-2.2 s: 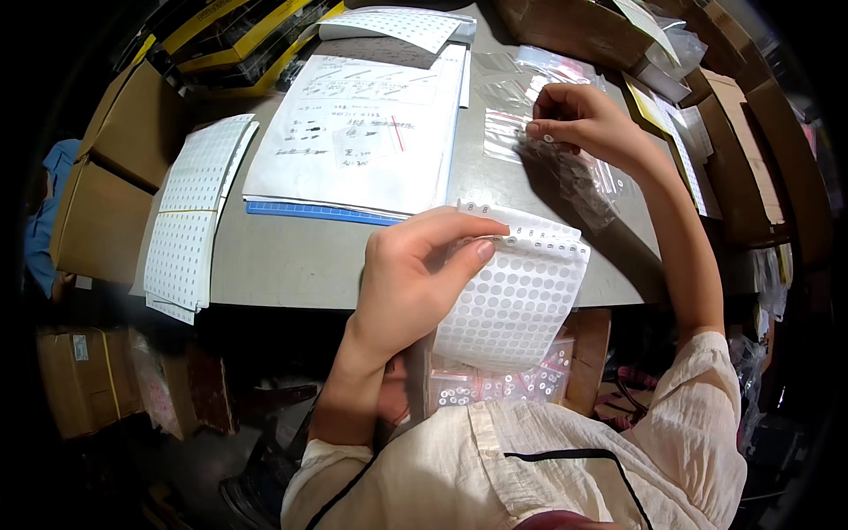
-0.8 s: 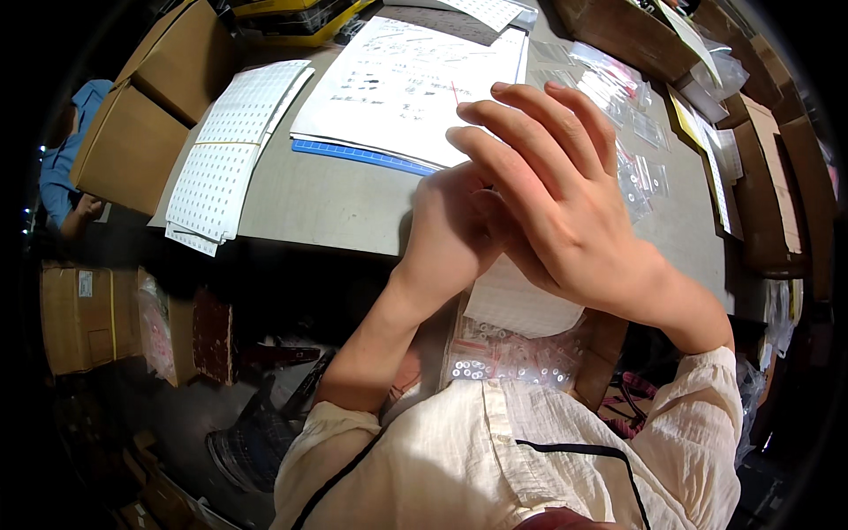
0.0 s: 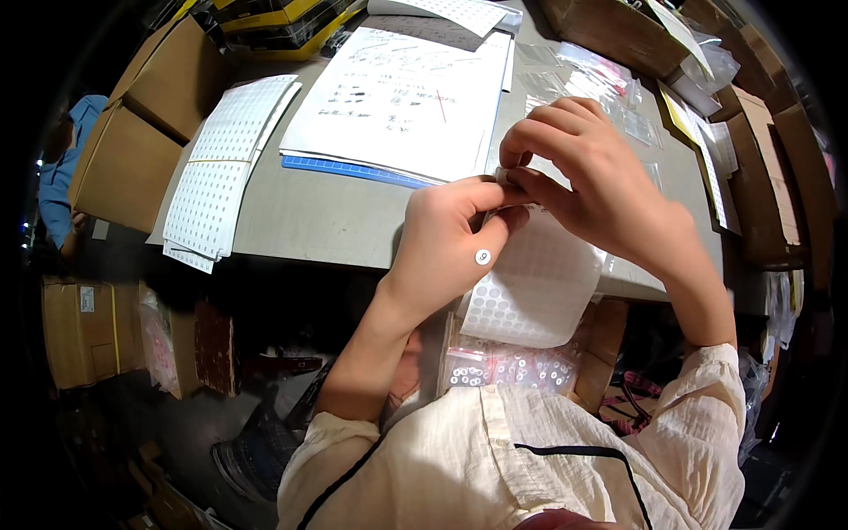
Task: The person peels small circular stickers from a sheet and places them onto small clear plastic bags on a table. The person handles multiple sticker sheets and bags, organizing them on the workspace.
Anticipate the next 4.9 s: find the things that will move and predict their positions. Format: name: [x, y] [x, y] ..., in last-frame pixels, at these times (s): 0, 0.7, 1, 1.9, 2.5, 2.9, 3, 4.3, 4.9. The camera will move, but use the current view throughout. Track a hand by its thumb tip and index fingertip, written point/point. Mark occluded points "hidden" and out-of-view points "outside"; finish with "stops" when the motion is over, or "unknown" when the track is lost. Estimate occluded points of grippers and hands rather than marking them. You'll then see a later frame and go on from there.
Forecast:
sticker sheet with number 9 dots: [533, 281] [539, 281] [541, 278] [541, 278] [542, 276] [524, 300] [518, 308] [530, 315] [564, 312]
sticker sheet with number 8 dots: hidden [562, 205] [561, 205] [559, 203] [560, 197] hidden hidden [533, 250] [555, 226]
round number 9 sticker: [482, 257] [471, 263] [472, 270] [475, 267] [467, 258] [469, 250] hidden hidden hidden
left hand: [499, 215]/[521, 201] [521, 219]/[535, 206] [520, 223]/[535, 209] [517, 222]/[531, 208] [521, 215]/[532, 201] [507, 216]/[511, 205] [507, 219]/[506, 209] [471, 262]/[485, 240] [546, 253]/[554, 245]
right hand: [532, 175]/[529, 162] [571, 88]/[572, 87] [542, 121]/[544, 113] [527, 64]/[539, 55] [549, 61]/[539, 50] [524, 259]/[515, 221] [504, 265]/[497, 241] [622, 287]/[632, 266] [613, 283]/[618, 261]

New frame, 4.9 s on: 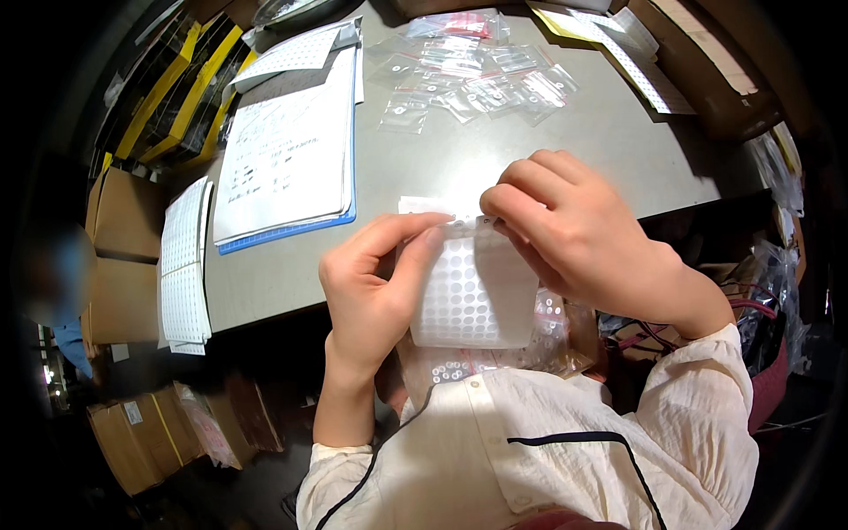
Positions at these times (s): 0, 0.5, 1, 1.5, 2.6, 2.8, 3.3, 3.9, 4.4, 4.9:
sticker sheet with number 9 dots: [474, 285] [461, 266] [457, 258] [455, 259] [461, 307] [462, 307] [471, 322] [473, 320] [448, 350] [469, 337]
sticker sheet with number 8 dots: [431, 207] [433, 186] [433, 184] [440, 186] [469, 241] [471, 240] [487, 254] [496, 245] [479, 307] [493, 280]
small clear zip bag: hidden hidden [479, 93] [485, 99] [496, 201] [483, 236] stops
small clear zip bag: hidden hidden hidden hidden [483, 135] [482, 132] [448, 171] [445, 168] hidden hidden
small clear zip bag: hidden hidden hidden hidden hidden hidden hidden hidden [514, 165] [485, 155]
left hand: [432, 236]/[439, 224] [424, 206]/[431, 197] [416, 209]/[423, 198] [415, 211]/[422, 200] [415, 273]/[441, 252] [417, 270]/[444, 252] [434, 275]/[455, 260] [455, 256]/[469, 253] [411, 301]/[434, 290] [430, 291]/[454, 275]
right hand: [527, 233]/[509, 210] [505, 233]/[493, 210] [512, 104]/[509, 98] [473, 94]/[480, 102] [531, 201]/[544, 171] [495, 160]/[511, 142] [465, 156]/[457, 144] [478, 173]/[477, 157] [512, 189]/[511, 148] [511, 153]/[495, 140]

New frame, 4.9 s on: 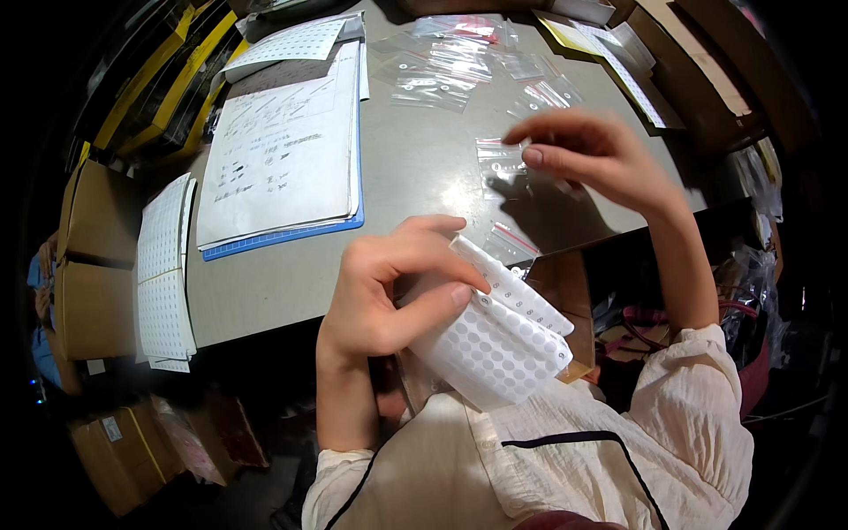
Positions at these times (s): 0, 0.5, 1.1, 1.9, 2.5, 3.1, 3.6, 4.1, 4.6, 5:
sticker sheet with number 9 dots: [493, 350] [491, 341] [491, 337] [491, 324] [496, 345] [395, 408] [485, 300] [480, 289] [480, 265] [488, 270]
sticker sheet with number 8 dots: [517, 291] [510, 276] [512, 268] [504, 255] [506, 287] [387, 344] [445, 191] [446, 185] [440, 193] [444, 197]
small clear zip bag: [502, 163] [497, 159] [516, 201] [516, 201] [516, 201] [486, 279] hidden hidden hidden hidden
small clear zip bag: [537, 101] [537, 101] [534, 106] [530, 130] [542, 132] hidden hidden hidden hidden hidden
small clear zip bag: hidden hidden hidden [557, 92] [557, 92] [557, 92] [557, 92] [557, 92] [555, 99] [547, 151]
left hand: [452, 303]/[475, 286] [451, 293]/[471, 276] [448, 283]/[469, 269] [441, 271]/[461, 256] [426, 294]/[446, 276] [305, 338]/[331, 319] [441, 221]/[450, 207] [442, 214]/[456, 196] [427, 221]/[440, 207] [427, 231]/[443, 214]
right hand: [531, 163]/[511, 148] [525, 162]/[494, 131] [546, 98]/[535, 78] [552, 133]/[543, 104] [554, 132]/[566, 86] [526, 308]/[483, 267] [515, 223]/[504, 194] [502, 239]/[497, 223] [580, 105]/[580, 98] [568, 133]/[566, 129]

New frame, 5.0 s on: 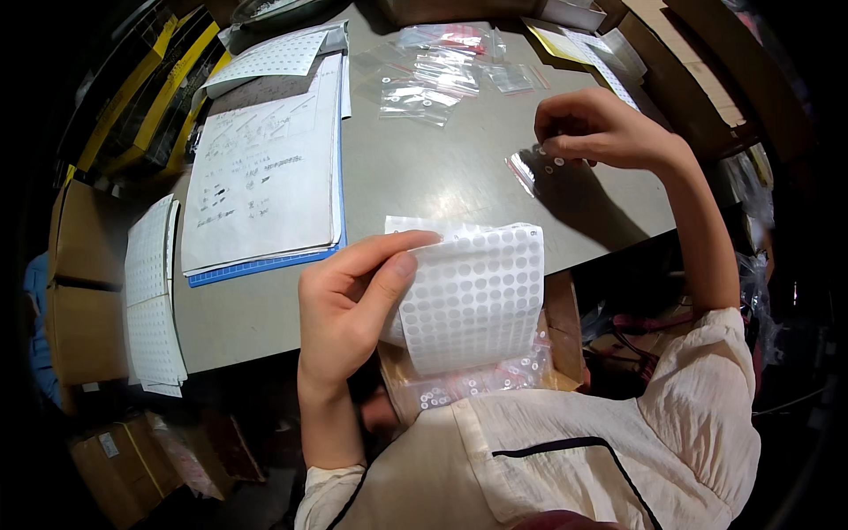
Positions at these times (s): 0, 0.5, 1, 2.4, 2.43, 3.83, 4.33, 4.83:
sticker sheet with number 9 dots: [473, 299] [468, 301] [424, 346] [447, 382] [447, 380] [443, 375] [443, 365] [445, 357]
sticker sheet with number 8 dots: [427, 225] [432, 236] [435, 264] [474, 272] [475, 270] [463, 250] [448, 233] [445, 227]
small clear zip bag: [534, 168] [533, 169] [499, 202] hidden hidden hidden hidden hidden
left hand: [410, 262]/[426, 242] [379, 265]/[401, 244] [317, 268]/[351, 247] [409, 276]/[432, 266] [408, 277]/[432, 267] [393, 264]/[415, 250] [395, 252]/[411, 242] [391, 245]/[408, 234]
right hand: [556, 150]/[553, 145] [539, 156]/[554, 141] [485, 232]/[491, 212] [482, 199]/[503, 179] [484, 200]/[508, 181] [533, 233]/[528, 199] [542, 273]/[544, 249] [553, 156]/[556, 153]

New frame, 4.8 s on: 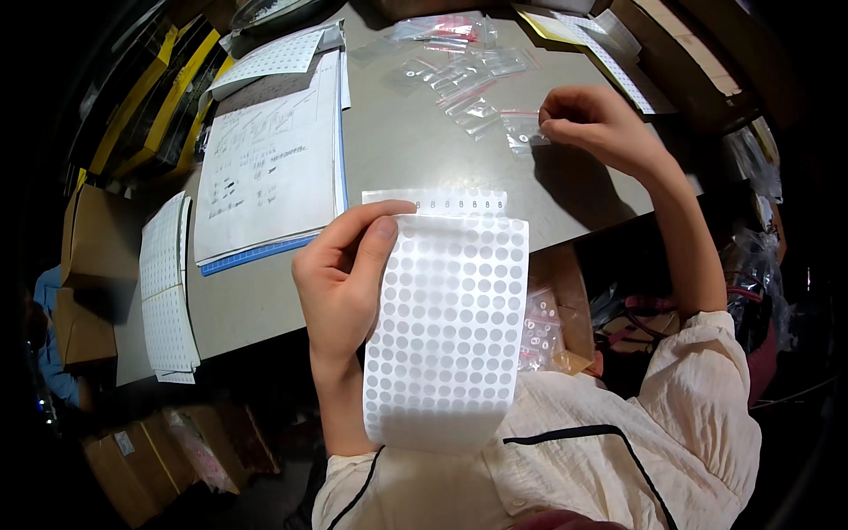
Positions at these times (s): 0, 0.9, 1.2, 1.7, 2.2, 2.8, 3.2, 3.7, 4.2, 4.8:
sticker sheet with number 9 dots: [445, 331] [448, 323] [454, 263] [452, 260] [456, 247] [442, 379] [437, 371] [448, 338] [443, 367] [419, 377]
sticker sheet with number 8 dots: [440, 203] [433, 194] [405, 185] [395, 291] [418, 300] [458, 316] [452, 310] [455, 263] [447, 287] [437, 314]
small clear zip bag: hidden hidden hidden [375, 83] [405, 76] [394, 169] [395, 149] [394, 155] [404, 219] [444, 212]
left hand: [388, 222]/[404, 211] [379, 218]/[397, 204] [380, 216]/[387, 196] [388, 215]/[393, 200] [384, 213]/[390, 204] [367, 305]/[388, 288] [352, 299]/[375, 278] [369, 274]/[383, 255] [425, 289]/[430, 289] [344, 301]/[360, 286]
right hand: [546, 132]/[550, 129] [493, 187]/[493, 159] [466, 184]/[447, 161] [424, 195]/[409, 181] [410, 73]/[410, 62] [454, 177]/[459, 172] [418, 160]/[424, 151] [423, 162]/[427, 154] [455, 206]/[463, 200] [466, 184]/[455, 155]

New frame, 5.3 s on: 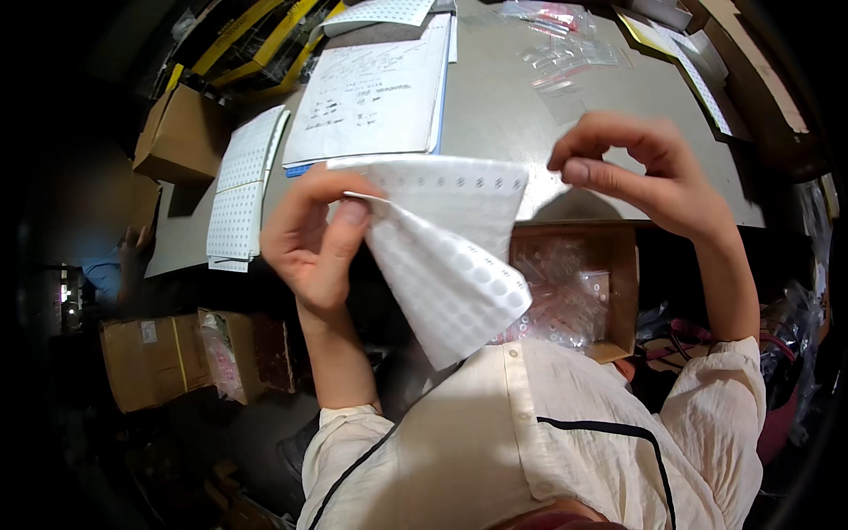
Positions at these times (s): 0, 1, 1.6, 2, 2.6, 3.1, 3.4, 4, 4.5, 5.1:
sticker sheet with number 9 dots: [448, 281] [487, 288] [471, 279] [454, 247] [448, 265] [459, 270] [477, 261] [492, 238] [491, 247] [487, 248]
sticker sheet with number 8 dots: [457, 192] [474, 202] [478, 176] [459, 147] [444, 135] [482, 161] [476, 145] [533, 148] [540, 165] [530, 162]
small clear zip bag: hidden hidden hidden hidden hidden hidden hidden hidden [527, 84] [595, 127]
left hand: [353, 205]/[362, 186] [393, 259]/[419, 242] [424, 210]/[444, 193] [397, 186]/[411, 166] [427, 201]/[417, 154] [448, 194]/[453, 162] [476, 189]/[486, 155] [480, 165]/[498, 149] [482, 183]/[499, 167] [474, 180]/[494, 165]
right hand: [573, 181]/[565, 172] [530, 213]/[502, 132] [517, 195]/[521, 172] [527, 137]/[520, 104] [497, 194]/[483, 156] [515, 162]/[497, 128] [516, 153]/[506, 127] [550, 99]/[537, 79] [552, 91]/[547, 82] [593, 151]/[556, 94]

